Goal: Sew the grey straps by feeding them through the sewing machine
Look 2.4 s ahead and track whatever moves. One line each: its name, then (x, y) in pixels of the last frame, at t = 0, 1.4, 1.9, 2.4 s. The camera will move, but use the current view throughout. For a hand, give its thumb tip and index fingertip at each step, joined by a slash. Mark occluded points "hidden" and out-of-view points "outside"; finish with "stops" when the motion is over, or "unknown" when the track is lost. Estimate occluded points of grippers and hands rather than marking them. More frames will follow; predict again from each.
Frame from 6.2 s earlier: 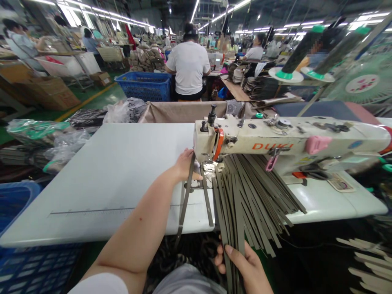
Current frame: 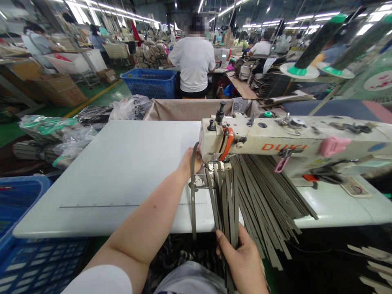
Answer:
bunch of grey straps: (227, 212) (232, 222) (229, 227) (228, 226)
single grey strap: (213, 199) hidden (209, 183) hidden
right hand: (216, 226)/(220, 230) (224, 231)/(223, 240) (222, 245)/(224, 255) (223, 243)/(222, 253)

